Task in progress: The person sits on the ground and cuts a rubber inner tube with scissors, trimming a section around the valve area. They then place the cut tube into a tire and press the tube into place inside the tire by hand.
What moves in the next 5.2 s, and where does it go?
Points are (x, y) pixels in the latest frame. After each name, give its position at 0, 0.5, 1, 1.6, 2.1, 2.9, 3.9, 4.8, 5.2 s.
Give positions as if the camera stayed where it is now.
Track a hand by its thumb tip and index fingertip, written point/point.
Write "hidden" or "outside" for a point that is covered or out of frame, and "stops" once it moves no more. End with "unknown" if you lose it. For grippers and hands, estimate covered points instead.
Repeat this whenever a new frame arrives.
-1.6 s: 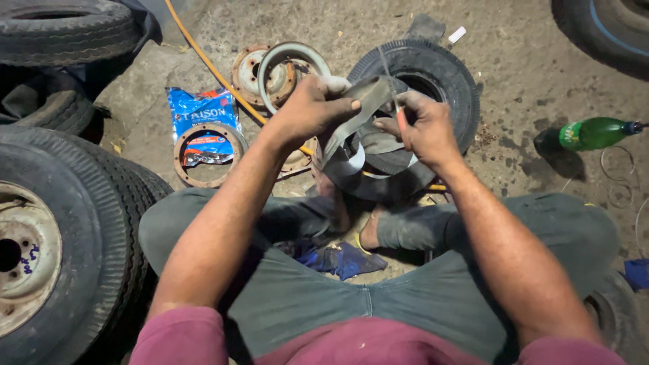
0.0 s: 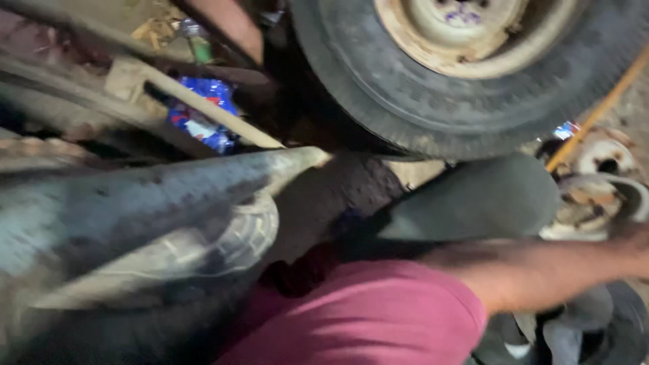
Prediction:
gray rubber inner tube: hidden hidden (549, 318) (549, 309) (570, 296) (546, 178) stops
right hand: (513, 231)/(518, 233) (498, 199)/(503, 199) (576, 334)/(577, 334) outside outside outside outside outside outside

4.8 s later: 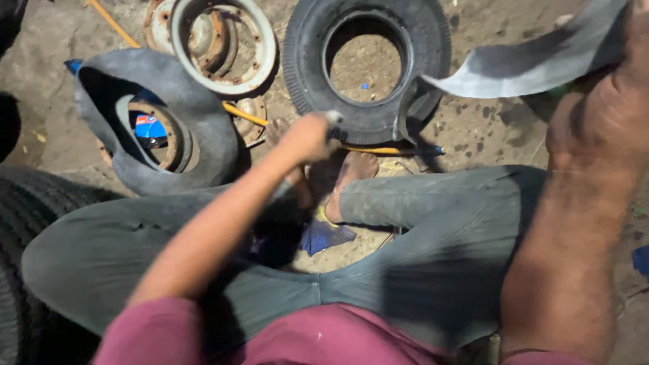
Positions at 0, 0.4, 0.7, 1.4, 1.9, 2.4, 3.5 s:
gray rubber strip: (517, 69) (574, 58) (600, 57) (596, 52) (603, 68) (399, 115) (390, 101)
small black tire: (365, 61) (365, 56) (368, 51) (413, 56) (390, 45) (374, 11) (370, 45)
left hand: (336, 143)/(338, 115) (369, 119)/(378, 91) (373, 129)/(375, 86) (394, 124)/(374, 51) (408, 69)/(369, 29) (413, 56)/outside (326, 75)/outside
right hand: (610, 32)/(600, 22) outside outside outside/(641, 30) outside (401, 112)/(401, 99) (414, 92)/(418, 79)

